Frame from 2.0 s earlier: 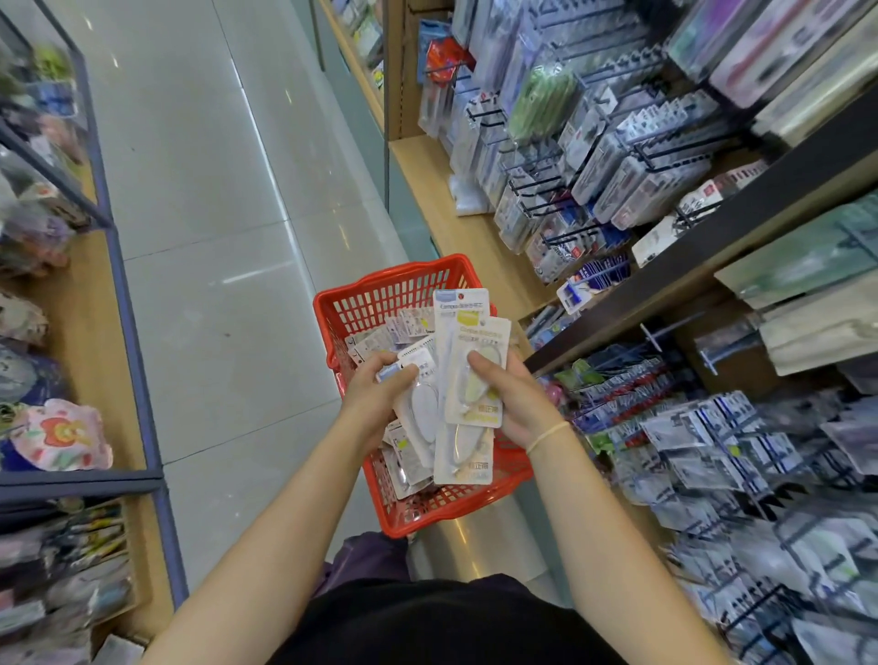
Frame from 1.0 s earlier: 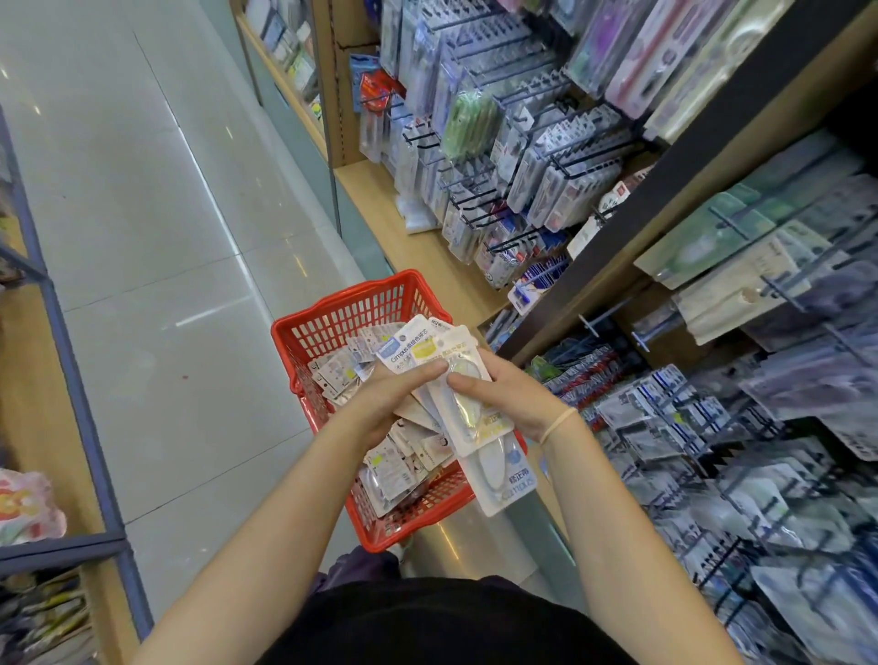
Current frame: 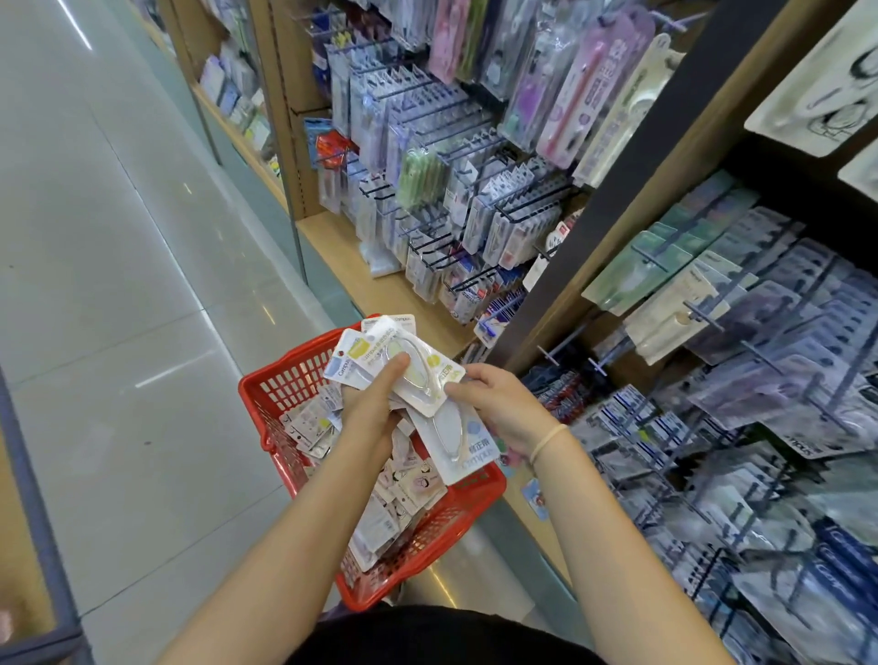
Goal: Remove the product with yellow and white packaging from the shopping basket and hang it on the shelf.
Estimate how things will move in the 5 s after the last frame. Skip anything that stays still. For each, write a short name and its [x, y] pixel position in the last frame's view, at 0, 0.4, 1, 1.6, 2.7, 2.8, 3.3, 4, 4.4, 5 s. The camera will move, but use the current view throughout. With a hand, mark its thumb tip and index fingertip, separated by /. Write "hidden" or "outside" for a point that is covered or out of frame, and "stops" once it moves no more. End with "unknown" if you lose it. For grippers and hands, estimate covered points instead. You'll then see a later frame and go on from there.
white and blue correction tape pack: [453, 432] [459, 426] [508, 372] [829, 385] outside outside outside stops
yellow and white correction tape pack: [409, 366] [392, 371] [455, 399] [701, 316] outside outside outside outside outside outside
white and blue correction tape pack: [354, 365] [334, 378] [434, 340] [665, 244] outside outside outside outside outside outside
white and blue correction tape pack: hidden hidden [490, 465] hidden outside outside outside outside outside outside
left hand: [409, 360]/[396, 349] [391, 366]/[374, 356] [466, 392]/[468, 376] [781, 317]/[729, 255] outside outside outside outside outside outside
right hand: [446, 388]/[446, 375] [450, 405]/[443, 394] [500, 357]/[506, 339] [838, 363]/[862, 321] outside outside outside outside outside outside

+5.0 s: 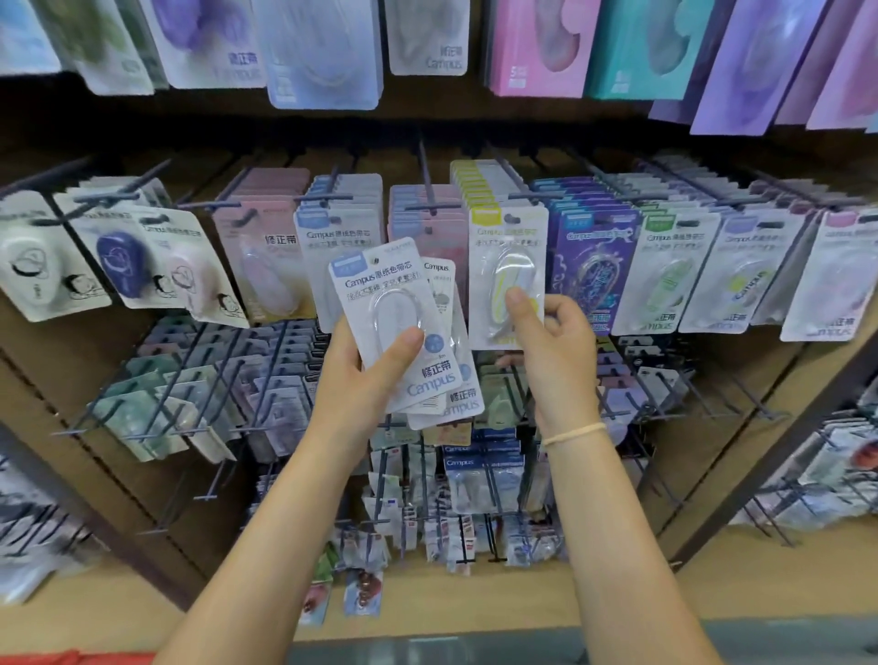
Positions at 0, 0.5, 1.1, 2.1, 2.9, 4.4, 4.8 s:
yellow and white correction tape pack: [506, 277] [485, 264] [485, 264] [485, 264] [485, 264] [485, 264] hidden
white and blue correction tape pack: [395, 324] [380, 349] [319, 346] [328, 289] [328, 263] stops
yellow and white correction tape pack: [442, 302] [428, 316] [365, 306] [247, 354] [284, 367] [488, 319] [514, 284]
white and blue correction tape pack: [456, 395] [421, 438] [339, 448] [281, 439] [273, 465] [362, 378] [424, 344]
left hand: [420, 329]/[400, 292] [396, 349]/[387, 316] [326, 337]/[325, 308] [226, 356]/[215, 329] [270, 369]/[258, 337] [372, 363]/[353, 298] [435, 335]/[418, 276]
right hand: [514, 290]/[520, 306] [423, 358]/[432, 369] [364, 360]/[383, 378] [377, 312]/[390, 327] [301, 362]/[316, 366] [491, 321]/[496, 312] [522, 283]/[526, 274]

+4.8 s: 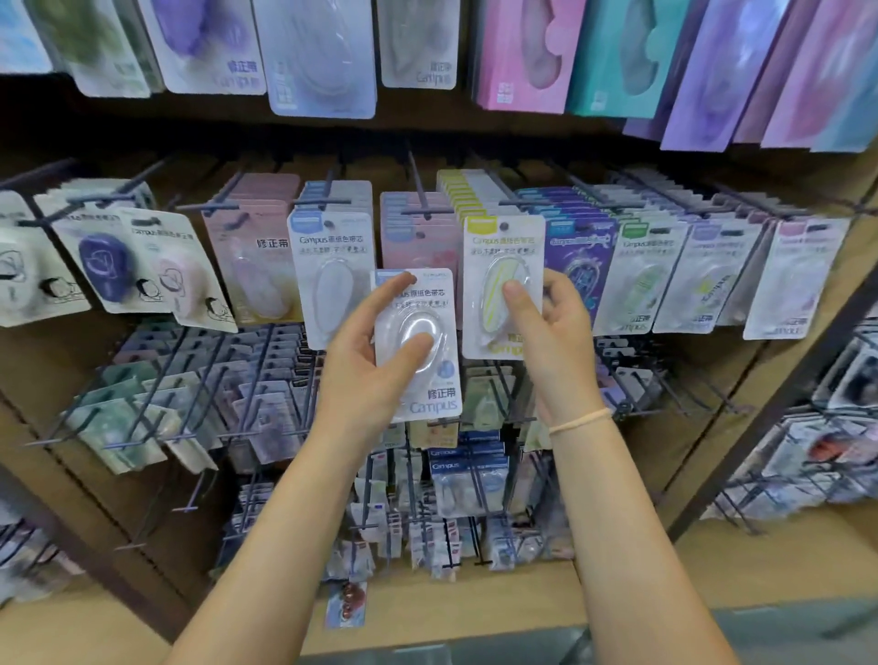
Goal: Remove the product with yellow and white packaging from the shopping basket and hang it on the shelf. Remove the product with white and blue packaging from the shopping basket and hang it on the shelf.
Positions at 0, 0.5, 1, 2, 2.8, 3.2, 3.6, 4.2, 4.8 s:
white and blue correction tape pack: [418, 344] [431, 340] [355, 317] [332, 284] [323, 264] hidden hidden hidden hidden
left hand: [428, 335]/[412, 278] [445, 340]/[387, 269] [354, 310]/[340, 285] [318, 309]/[287, 260] [205, 430]/[204, 406] outside outside outside outside
right hand: [510, 285]/[514, 277] [501, 312]/[507, 342] [369, 322]/[377, 307] [340, 309]/[353, 252] [254, 425]/[262, 391] outside outside outside outside

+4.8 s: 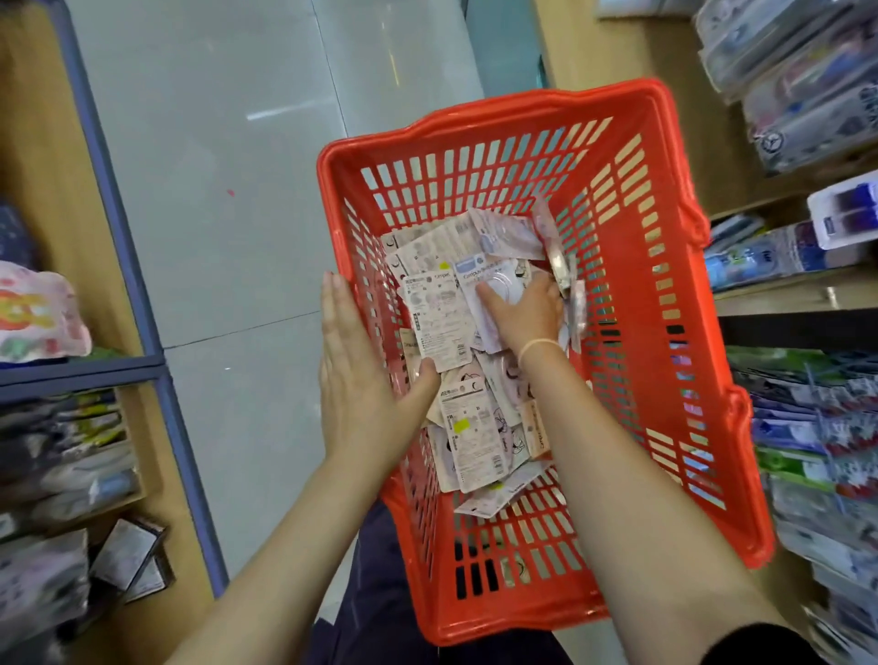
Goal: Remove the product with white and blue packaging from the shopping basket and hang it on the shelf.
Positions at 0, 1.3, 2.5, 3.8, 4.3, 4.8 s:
white and blue correction tape pack: [491, 295] [521, 325] hidden hidden hidden hidden
right hand: [476, 282]/[535, 275] [506, 328]/[555, 283] unknown

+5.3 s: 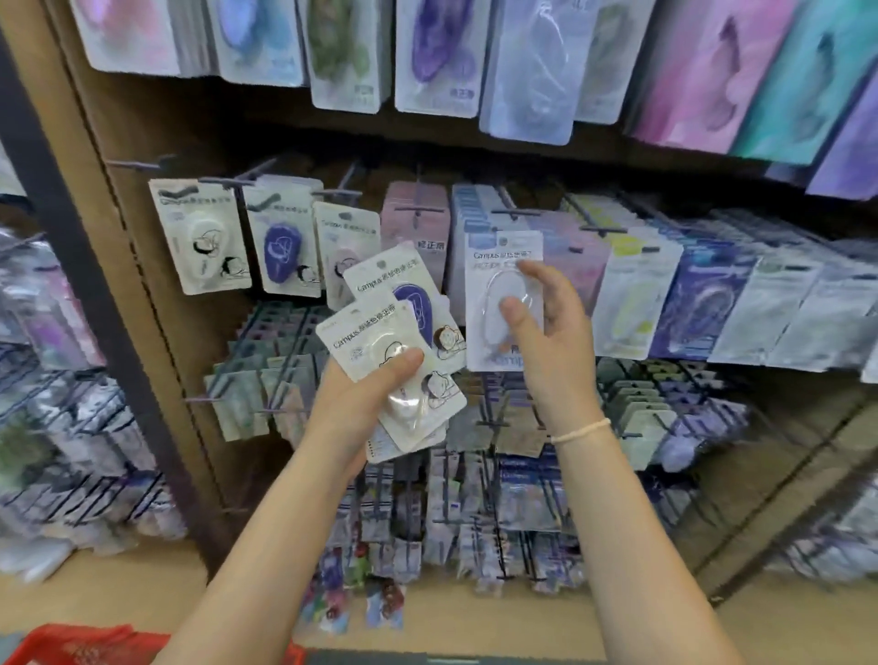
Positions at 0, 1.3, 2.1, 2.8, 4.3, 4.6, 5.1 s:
white and blue correction tape pack: [502, 302] [489, 280] stops
cream cartoon correction tape pack: [391, 363] [357, 382] [301, 328] [201, 252] [199, 241] stops
purple cartoon correction tape pack: [410, 304] [367, 317] [217, 322] [118, 333] [271, 266] [272, 262] [272, 255]
white and blue correction tape pack: [398, 441] [339, 475] [190, 407] [63, 412] [145, 400] [143, 403] [169, 401]
purple cartoon correction tape pack: hidden hidden hidden hidden [220, 345] [215, 340] [219, 376]
left hand: [419, 361]/[409, 327] [370, 355]/[373, 334] [233, 366]/[226, 342] [120, 376]/[116, 357] [193, 361]/[190, 340] [186, 366]/[175, 342] [218, 369]/[208, 347]
right hand: [506, 300]/[516, 266] [348, 425]/[379, 356] [300, 337]/[321, 298] [193, 262]/[196, 215] [269, 257]/[270, 226] [270, 278]/[278, 236] [228, 391]/[243, 390]

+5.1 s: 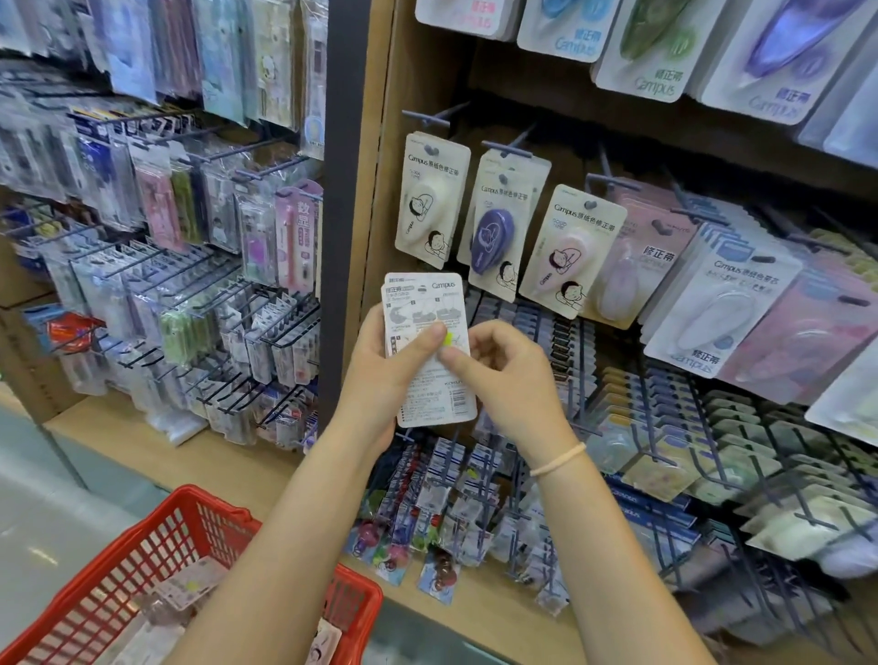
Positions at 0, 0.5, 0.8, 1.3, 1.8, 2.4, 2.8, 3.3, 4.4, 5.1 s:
white and blue correction tape pack: [429, 350] [457, 339] [441, 358] [496, 349] [753, 341] [735, 319] [733, 310] stops
purple cartoon correction tape pack: [426, 332] [419, 365] [394, 362] [432, 355] [616, 371] [625, 373] [630, 376] [673, 363] [489, 239] [491, 239]
left hand: [443, 328]/[427, 303] [437, 341]/[430, 316] [441, 353]/[435, 322] [486, 352]/[472, 311] [637, 347]/[643, 335] [606, 306]/[671, 332] [659, 352]/[637, 323] [656, 378]/[649, 332] [469, 252]/[463, 232] [472, 245]/[452, 201]
right hand: [440, 350]/[454, 352] [467, 343]/[467, 338] [472, 352]/[466, 334] [500, 357]/[515, 313] [753, 347]/[775, 305] [738, 316]/[754, 279] [702, 367]/[698, 351] [699, 377]/[693, 365] [489, 235]/[505, 227] [496, 232]/[510, 204]

